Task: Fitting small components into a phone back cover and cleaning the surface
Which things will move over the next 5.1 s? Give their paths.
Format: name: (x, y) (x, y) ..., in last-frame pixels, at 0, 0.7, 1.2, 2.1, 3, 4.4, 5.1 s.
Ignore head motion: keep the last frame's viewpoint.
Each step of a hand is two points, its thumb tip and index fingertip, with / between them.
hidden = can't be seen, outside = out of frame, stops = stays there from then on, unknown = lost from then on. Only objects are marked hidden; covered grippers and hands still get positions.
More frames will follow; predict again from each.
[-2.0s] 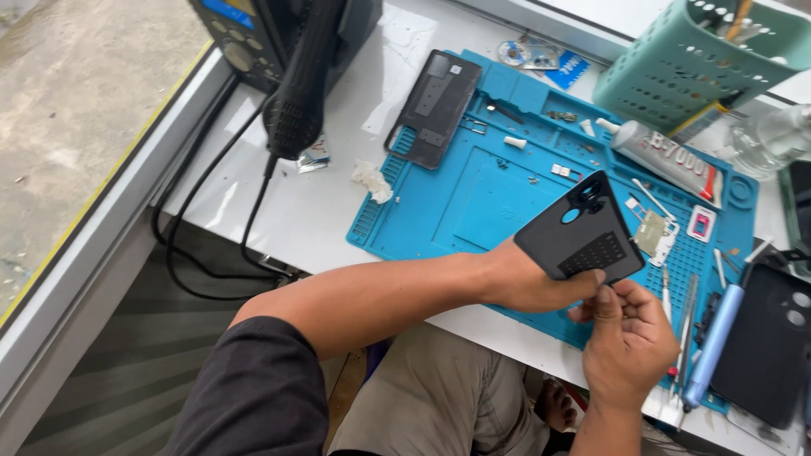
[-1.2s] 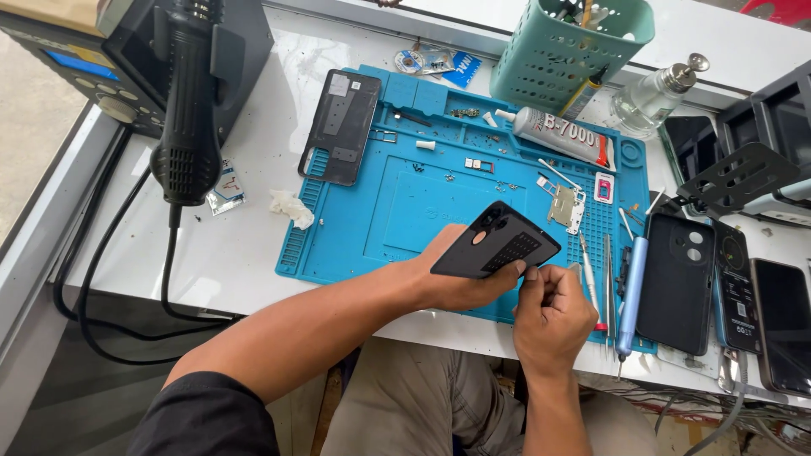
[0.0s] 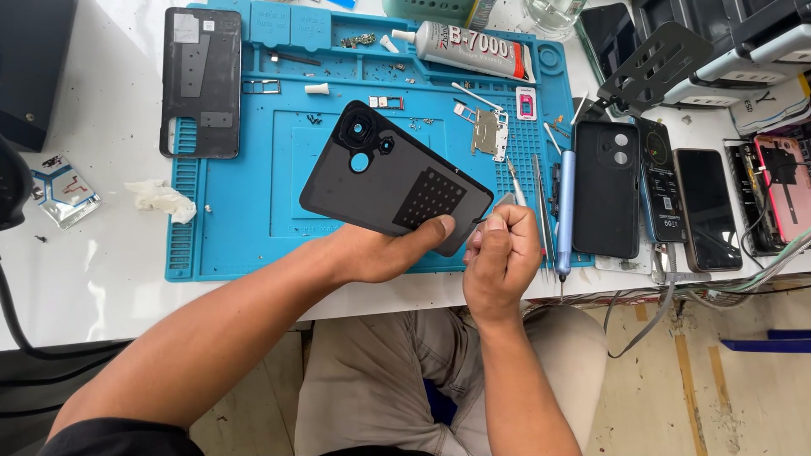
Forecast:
light blue phone back cover with dark inner side: (394, 180) (396, 182) (396, 184) (376, 163) (378, 157) (408, 375) (458, 241)
left hand: (454, 208)/(432, 242) (453, 219)/(436, 245) (449, 221)/(435, 248) (434, 207)/(428, 231) (439, 203)/(434, 222) (474, 312)/(459, 312) (479, 258)/(469, 253)
right hand: (499, 217)/(484, 231) (509, 215)/(495, 223) (516, 215)/(504, 219) (486, 211)/(497, 222) (501, 218)/(511, 207) (378, 453)/(387, 452) (564, 434)/(529, 428)

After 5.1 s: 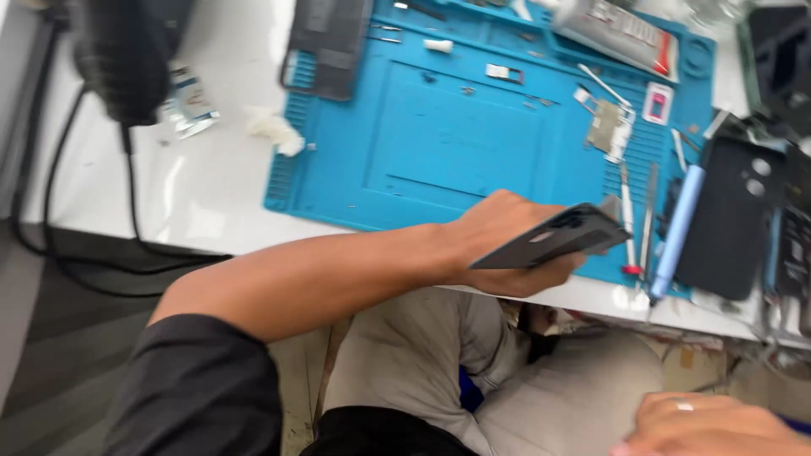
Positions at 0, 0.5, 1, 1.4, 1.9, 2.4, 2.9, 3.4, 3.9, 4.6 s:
light blue phone back cover with dark inner side: (555, 237) (558, 252) (585, 335) (590, 334) (581, 347) (577, 359) (583, 366) (587, 368) (592, 367) (585, 360)
crumpled white tissue: (274, 129) (448, 133) (728, 139) (492, 116) (391, 96) (538, 142) (505, 196) (395, 164) (390, 166) (380, 182)
left hand: (579, 260)/(562, 252) (571, 278)/(552, 263) (539, 306)/(539, 294) (543, 318)/(538, 299) (532, 323)/(534, 308) (534, 317)/(524, 305) (536, 328)/(528, 309) (539, 333)/(531, 317) (546, 342)/(532, 324) (548, 335)/(527, 321)
right hand: outside/(596, 444) (263, 165)/(250, 155) (716, 182)/(748, 120) (489, 120)/(489, 108) (399, 99)/(401, 94) (537, 149)/(536, 140) (509, 210)/(505, 199) (420, 175)/(408, 173) (409, 190)/(398, 198) (390, 193)/(394, 192)

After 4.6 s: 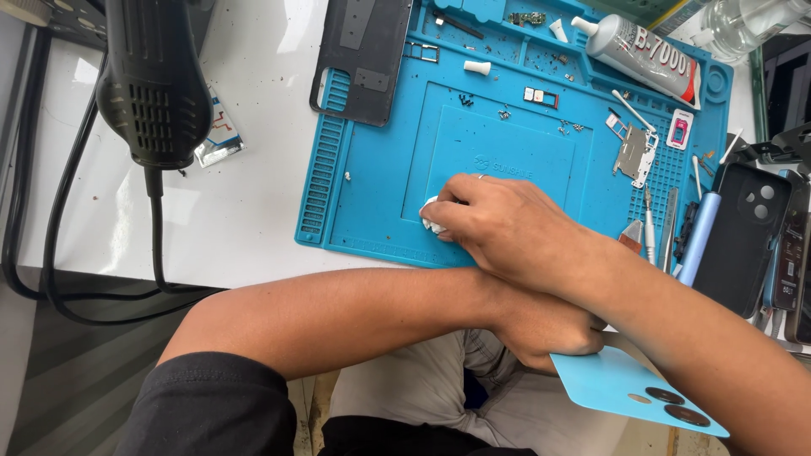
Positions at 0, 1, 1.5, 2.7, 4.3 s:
light blue phone back cover with dark inner side: (630, 390) (630, 394) (632, 395) (628, 387) (556, 306)
crumpled white tissue: (431, 215) (440, 213) (448, 210) (442, 200) hidden
left hand: (591, 364)/(567, 347) (585, 367)/(571, 347) (587, 367)/(564, 346) (583, 372)/(562, 344) (623, 332)/(580, 328)
right hand: (439, 226)/(443, 224) (444, 227)/(444, 222) (446, 219)/(456, 223) (433, 206)/(449, 207) (528, 286)/(531, 280)

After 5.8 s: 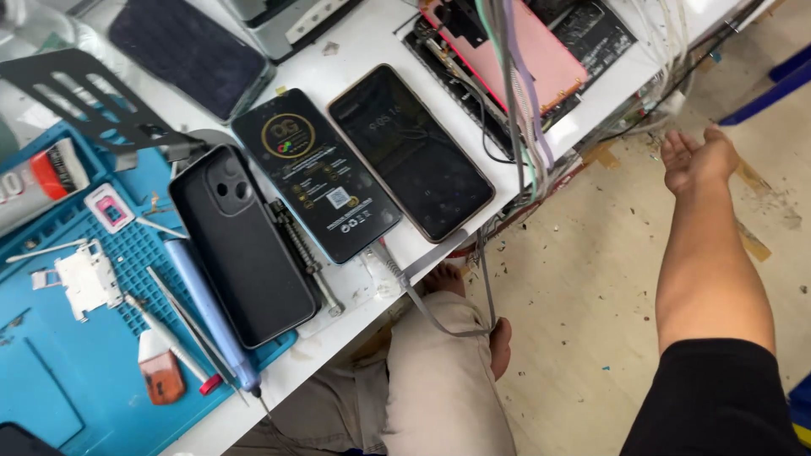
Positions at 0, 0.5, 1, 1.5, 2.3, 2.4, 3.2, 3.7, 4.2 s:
right hand: (705, 143)/(706, 136) (645, 282)/(647, 275) outside outside/(12, 455) (72, 452)/outside outside outside outside outside

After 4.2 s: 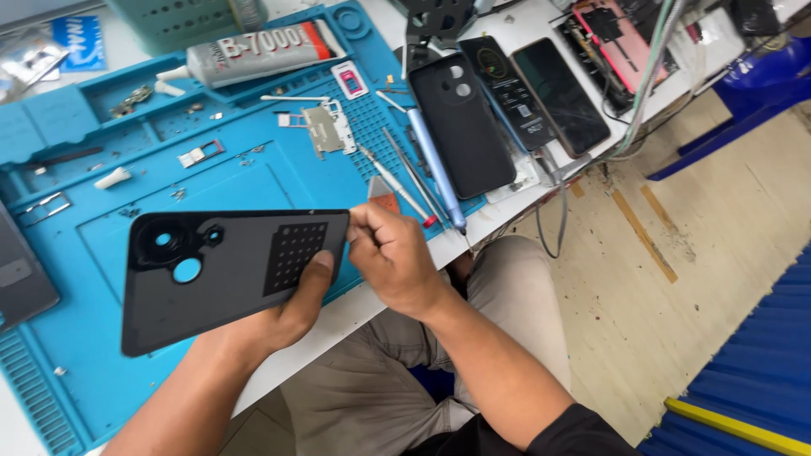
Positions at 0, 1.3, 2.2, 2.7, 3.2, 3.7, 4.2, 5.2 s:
light blue phone back cover with dark inner side: (234, 272) (219, 243) (264, 217) (248, 210) (254, 202) (257, 212) (247, 213) (221, 194)
left hand: (329, 255)/(316, 266) (333, 252)/(331, 274) (323, 249)/(322, 262) (314, 249)/(314, 264) (310, 246)/(307, 249) (304, 257)/(306, 253) (299, 251)/(293, 261) (303, 233)/(315, 241)
right hand: (353, 230)/(347, 245) (354, 234)/(347, 249) (364, 230)/(371, 249) (359, 223)/(359, 230) (364, 213)/(356, 215) (363, 216)/(355, 221) (349, 225)/(346, 235) (370, 220)/(357, 220)

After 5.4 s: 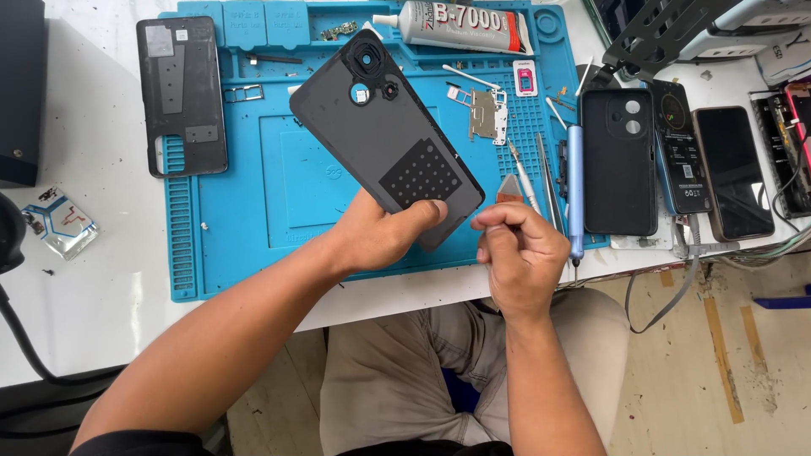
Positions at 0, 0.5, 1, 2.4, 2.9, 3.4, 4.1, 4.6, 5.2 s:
light blue phone back cover with dark inner side: (385, 138) (381, 134) (378, 134) (398, 150) (405, 151) (402, 150) (387, 140) (391, 134) (395, 137)
left hand: (438, 199)/(445, 211) (435, 195)/(445, 200) (432, 197)/(441, 202) (455, 205)/(457, 225) (454, 214)/(465, 226) (452, 217)/(465, 229) (439, 210)/(452, 217) (426, 208)/(445, 207) (442, 218)/(456, 219)
right hand: (490, 220)/(482, 224) (490, 215)/(498, 209) (498, 222)/(515, 230) (493, 205)/(482, 213) (485, 207)/(472, 229) (490, 218)/(470, 219) (486, 207)/(476, 217) (478, 217)/(463, 239) (483, 212)/(471, 226)

